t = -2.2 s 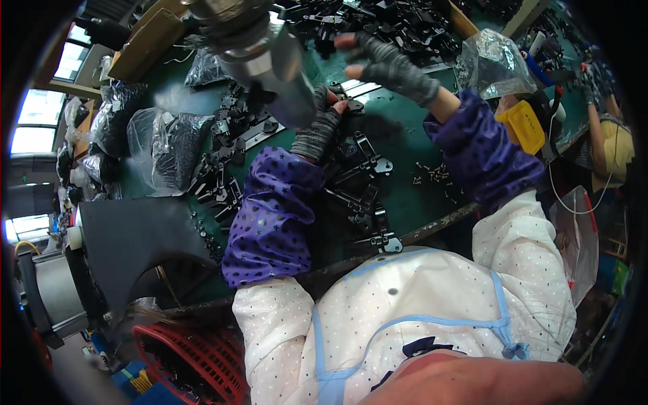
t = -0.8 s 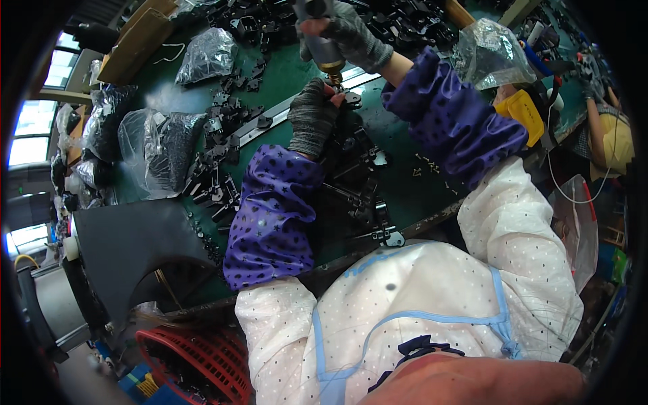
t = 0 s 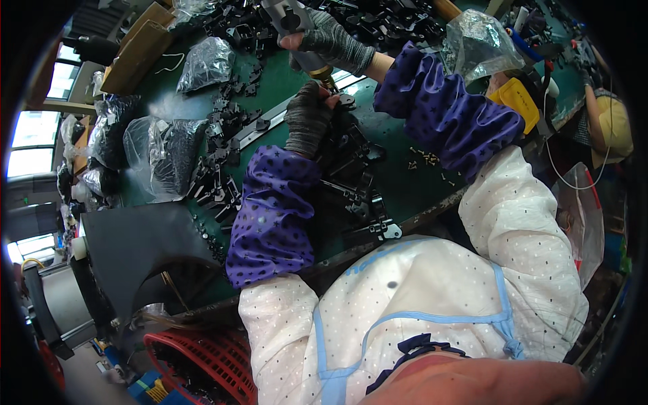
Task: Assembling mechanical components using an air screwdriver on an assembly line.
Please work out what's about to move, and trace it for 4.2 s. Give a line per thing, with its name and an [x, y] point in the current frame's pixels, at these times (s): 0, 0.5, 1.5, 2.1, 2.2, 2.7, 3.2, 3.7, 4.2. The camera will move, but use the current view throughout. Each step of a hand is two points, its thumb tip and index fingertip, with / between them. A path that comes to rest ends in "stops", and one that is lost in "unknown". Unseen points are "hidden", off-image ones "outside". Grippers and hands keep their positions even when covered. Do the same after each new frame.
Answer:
silver air screwdriver: [301, 43] [307, 60] [288, 46] [274, 90] [274, 87] [277, 89] [278, 95] [273, 98] [269, 84]
black metal hinge assembly: [336, 100] [326, 109] [328, 103] hidden hidden hidden hidden hidden [320, 106]
left hand: [337, 96]/[322, 93] [290, 8]/[269, 2] [323, 96]/[313, 90] [332, 148]/[314, 143] [321, 149]/[298, 143] [270, 80]/[243, 88] [325, 149]/[316, 144] [330, 141]/[316, 147] [327, 146]/[315, 147]
right hand: [281, 46]/[278, 34] [256, 49]/[255, 20] [254, 39]/[251, 11] [253, 106]/[240, 70] [248, 112]/[241, 78] [253, 101]/[237, 68] [253, 108]/[233, 67] [254, 110]/[234, 78] [269, 104]/[251, 77]

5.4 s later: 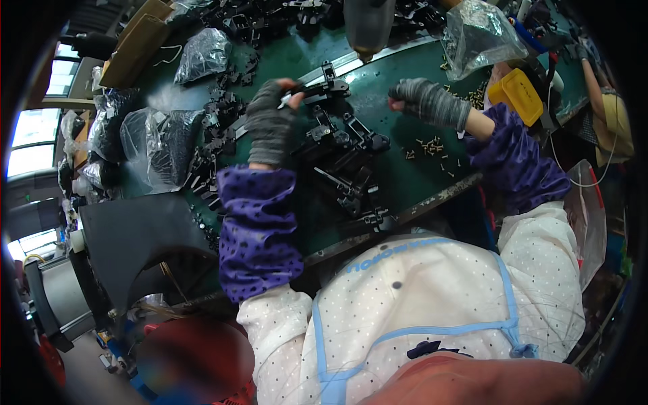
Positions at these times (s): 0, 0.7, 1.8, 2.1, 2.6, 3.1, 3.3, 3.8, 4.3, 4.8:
silver air screwdriver: [369, 15] [369, 15] [369, 15] [369, 15] [369, 15] [369, 15] [369, 15] [334, 28] [330, 32] [316, 30]
black metal hinge assembly: [326, 88] [331, 87] [328, 83] [344, 88] [335, 86] [337, 84] [340, 86] stops
left hand: [302, 97]/[294, 89] [324, 91]/[322, 83] [329, 87]/[319, 83] [338, 90]/[328, 86] [332, 87]/[322, 84] [335, 84]/[324, 80] [334, 87]/[325, 85] stops
right hand: [395, 108]/[392, 102] [375, 81]/[378, 79] [437, 117]/[434, 108] [425, 100]/[419, 92] [422, 104]/[417, 96] [335, 85]/[334, 74] [387, 58]/[360, 17] [311, 17]/[306, 6] [317, 21]/[308, 2] [301, 22]/[290, 10]

